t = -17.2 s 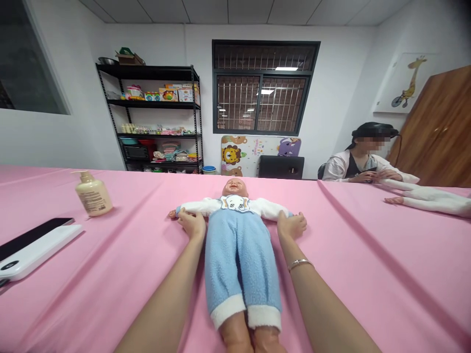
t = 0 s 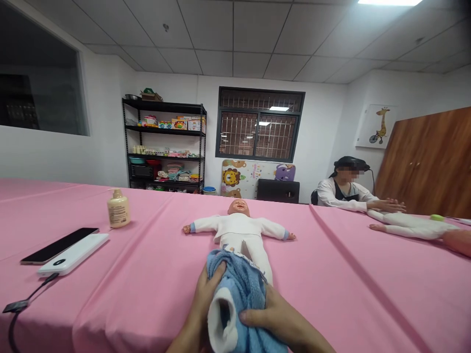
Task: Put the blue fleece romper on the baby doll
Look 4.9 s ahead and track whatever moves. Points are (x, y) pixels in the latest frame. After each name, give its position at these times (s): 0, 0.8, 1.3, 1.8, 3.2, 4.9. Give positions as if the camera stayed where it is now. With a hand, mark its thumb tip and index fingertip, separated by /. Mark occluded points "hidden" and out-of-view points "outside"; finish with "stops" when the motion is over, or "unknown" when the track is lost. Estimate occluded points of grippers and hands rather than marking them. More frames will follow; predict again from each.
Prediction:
blue fleece romper: (239, 294) (234, 290) (235, 286) (237, 281) (250, 248) (247, 250)
left hand: (225, 259)/(224, 253) (218, 249)/(224, 246) unknown
right hand: (243, 317)/(233, 278) (243, 298)/(229, 267) (235, 279)/(231, 251) (242, 271)/(236, 250) (251, 234)/(247, 234) (268, 220)/(266, 220)

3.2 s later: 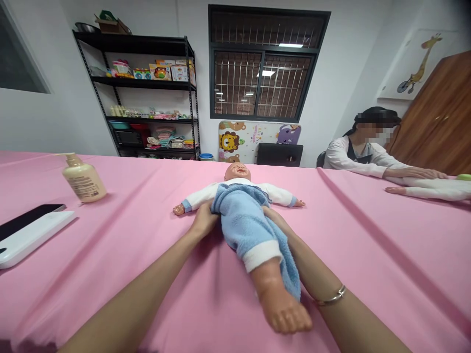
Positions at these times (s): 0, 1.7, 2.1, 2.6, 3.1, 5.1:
baby doll in white top: (240, 201) (240, 204) (246, 204) (241, 205) (237, 207) (237, 212)
blue fleece romper: (250, 226) (247, 228) (245, 249) (243, 251) (247, 275) (239, 235)
left hand: (225, 214)/(224, 211) (223, 221)/(224, 214) (234, 215)/(236, 189) (226, 237)/(239, 235) (249, 250)/(266, 254) (220, 205)/(216, 204)
right hand: (253, 209)/(247, 209) (277, 190)/(272, 190) (251, 218)/(240, 230) (259, 208)/(255, 203) (260, 201)/(265, 184) (263, 213)/(260, 210)

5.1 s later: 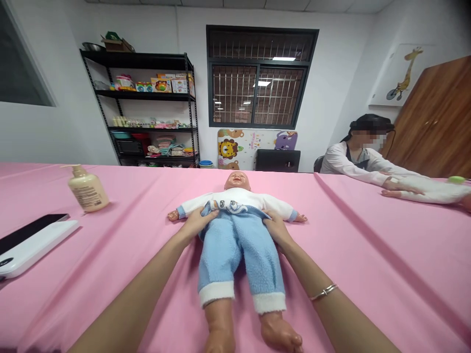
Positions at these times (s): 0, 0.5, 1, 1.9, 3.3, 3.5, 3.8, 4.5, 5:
baby doll in white top: (236, 218) (237, 212) (238, 224) (238, 223) (238, 227) (236, 227) (238, 227) (230, 230) (223, 226)
blue fleece romper: (238, 240) (241, 240) (243, 249) (245, 248) (245, 244) (242, 246) (246, 243) (236, 256) (227, 260)
left hand: (219, 211)/(216, 210) (217, 207)/(220, 213) (216, 206)/(216, 211) (214, 206)/(206, 199) (217, 215)/(214, 202) (217, 215)/(213, 197) (222, 218)/(213, 194) (215, 207)/(213, 197) (216, 208)/(212, 202)

